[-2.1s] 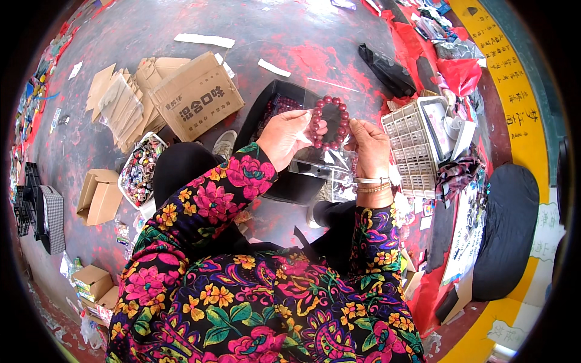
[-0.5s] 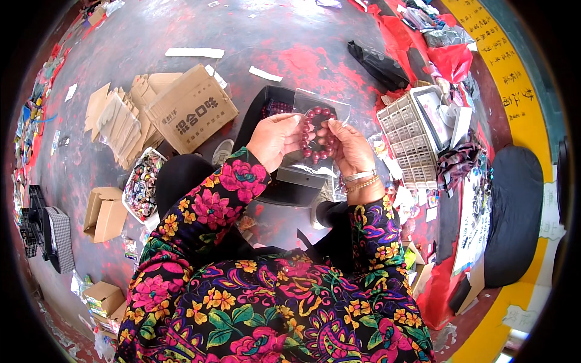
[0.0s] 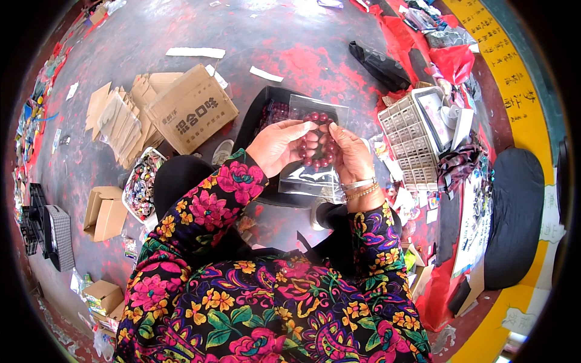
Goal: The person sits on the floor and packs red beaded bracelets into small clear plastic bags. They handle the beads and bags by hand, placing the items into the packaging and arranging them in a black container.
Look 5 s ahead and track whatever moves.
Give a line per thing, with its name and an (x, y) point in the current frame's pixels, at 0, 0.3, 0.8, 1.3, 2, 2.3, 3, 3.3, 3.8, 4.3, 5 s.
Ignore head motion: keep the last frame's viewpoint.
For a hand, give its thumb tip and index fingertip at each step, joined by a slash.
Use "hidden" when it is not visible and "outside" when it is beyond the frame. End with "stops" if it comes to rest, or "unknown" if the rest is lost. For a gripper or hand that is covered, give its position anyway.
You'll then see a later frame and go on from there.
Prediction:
red bead bracelet in clear plastic bag: (317, 142) (303, 129) (300, 122) (297, 126) (301, 120) (302, 124) (310, 130) (311, 135) (316, 133) (319, 135) (312, 124)
left hand: (305, 123)/(316, 128) (291, 114)/(301, 116) (285, 106)/(297, 102) (287, 108)/(301, 108) (297, 118)/(307, 106) (295, 123)/(305, 103) (301, 124)/(315, 115) (304, 128)/(316, 122) (308, 136)/(316, 127) (304, 131)/(316, 128) (299, 119)/(308, 118)
right hand: (335, 125)/(326, 129) (325, 136)/(320, 133) (313, 154)/(308, 149) (302, 154)/(299, 159) (306, 149)/(302, 153) (309, 153)/(305, 154) (340, 128)/(328, 126) (330, 130)/(326, 126) (338, 125)/(328, 124) (339, 125)/(326, 124) (331, 127)/(319, 127)

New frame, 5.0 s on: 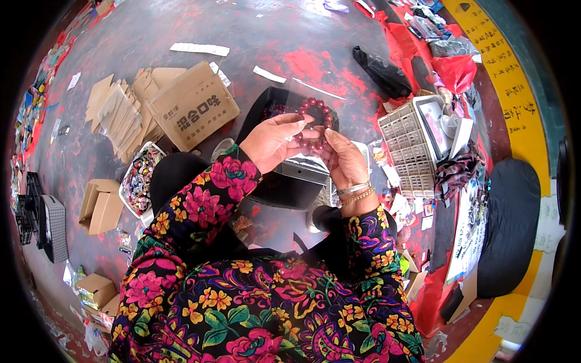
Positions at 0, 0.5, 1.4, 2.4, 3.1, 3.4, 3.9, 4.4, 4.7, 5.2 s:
red bead bracelet in clear plastic bag: (313, 126) (311, 123) (298, 105) (300, 116) (284, 112) (292, 124) (319, 129) (326, 129) (318, 126) (313, 118)
left hand: (301, 121)/(309, 120) (300, 120)/(310, 119) (290, 114)/(298, 103) (294, 115)/(302, 109) (275, 104)/(284, 102) (287, 117)/(296, 117) (289, 111)/(299, 121) (299, 121)/(307, 121) (295, 131)/(304, 119) (287, 111)/(296, 101)
right hand: (331, 130)/(319, 129) (325, 132)/(317, 128) (316, 137)/(308, 139) (314, 144)/(310, 144) (325, 150)/(320, 118) (311, 147)/(307, 131) (344, 133)/(343, 130) (358, 134)/(354, 130) (352, 131)/(346, 128) (340, 134)/(337, 132)

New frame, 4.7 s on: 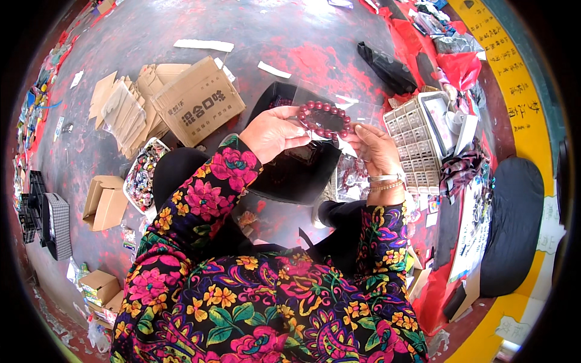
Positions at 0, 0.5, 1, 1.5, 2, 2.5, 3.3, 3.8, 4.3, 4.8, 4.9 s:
red bead bracelet in clear plastic bag: (325, 121) (319, 113) (304, 107) (306, 106) (312, 104) (313, 115) (324, 119) (326, 118) (324, 120) (319, 113) (321, 113)
left hand: (301, 126)/(310, 114) (294, 106)/(302, 95) (283, 100)/(298, 95) (284, 98)/(299, 91) (299, 112)/(307, 98) (297, 113)/(310, 103) (300, 124)/(309, 116) (303, 114)/(309, 114) (304, 113)/(309, 113) (296, 106)/(299, 106) (298, 108)/(301, 106)
right hand: (359, 126)/(353, 124) (347, 129)/(344, 127) (330, 131)/(324, 128) (328, 132)/(322, 131) (330, 131)/(324, 128) (363, 120)/(342, 117) (346, 118)/(332, 117) (346, 118)/(330, 114) (348, 115)/(328, 110) (343, 111)/(326, 109) (343, 113)/(329, 110)

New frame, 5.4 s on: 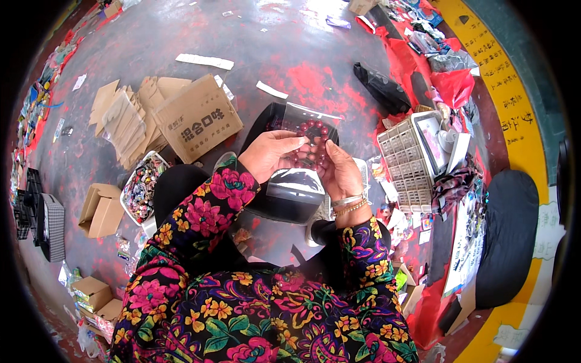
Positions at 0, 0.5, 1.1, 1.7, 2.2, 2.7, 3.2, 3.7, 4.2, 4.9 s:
red bead bracelet in clear plastic bag: (310, 146) (285, 104) (292, 106) (308, 125) (384, 189) (354, 188) (351, 193) (354, 225) (345, 214) (345, 218)
left hand: (302, 137)/(308, 141) (271, 103)/(282, 102) (276, 108)/(285, 105) (282, 111)/(289, 107) (279, 118)/(288, 119) (280, 130)/(290, 131) (286, 135)/(296, 137) (283, 138)/(292, 140) (286, 139)/(296, 142) (288, 141)/(298, 144)
right hand: (332, 140)/(317, 140) (343, 137)/(315, 132) (311, 133)/(304, 133) (332, 143)/(328, 143) (393, 196)/(392, 198) (360, 195)/(359, 195) (359, 203)/(359, 203) (369, 228)/(367, 226) (357, 210)/(357, 208) (352, 219)/(356, 220)

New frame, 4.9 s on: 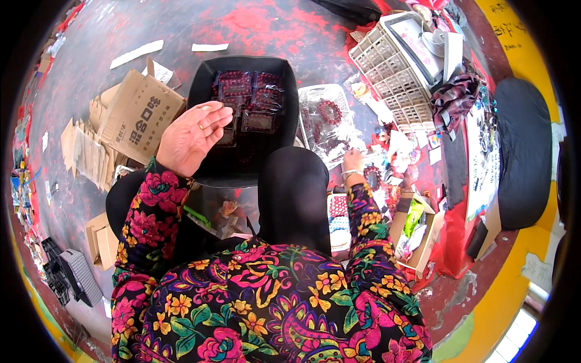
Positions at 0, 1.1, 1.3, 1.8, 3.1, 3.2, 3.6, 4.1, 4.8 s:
clear packet of dark red beads: (227, 132) (227, 132) (227, 132) (227, 132) (227, 132) (227, 132) (233, 136) (236, 146) (265, 121)
right hand: (345, 151)/(350, 151) (327, 162)/(328, 159) (338, 162)/(344, 161) (343, 157)/(346, 154) (238, 136)/(241, 136) (242, 143)/(249, 142) (244, 138)/(249, 140) (245, 145)/(248, 145) (273, 126)/(286, 126)

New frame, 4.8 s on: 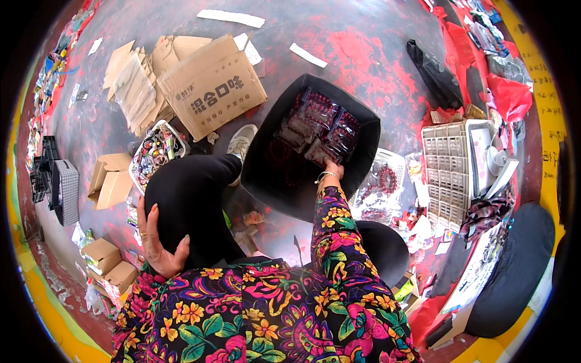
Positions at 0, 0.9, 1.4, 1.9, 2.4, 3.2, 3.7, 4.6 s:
clear packet of dark red beads: (322, 152) (344, 122) (343, 127) stops
clear packet of dark red beads: (295, 133) (295, 133) (295, 132) (294, 136) (325, 97) (318, 108) stops
loose red bead bracelet: hidden hidden hidden hidden hidden (301, 174) (288, 174) (275, 158)
right hand: (324, 158)/(334, 163) (351, 127)/(350, 130) (300, 134)/(304, 142) (299, 139)/(300, 141) (334, 108)/(337, 109) (304, 161)/(301, 159) (293, 184)/(294, 173) (287, 163)/(287, 162)

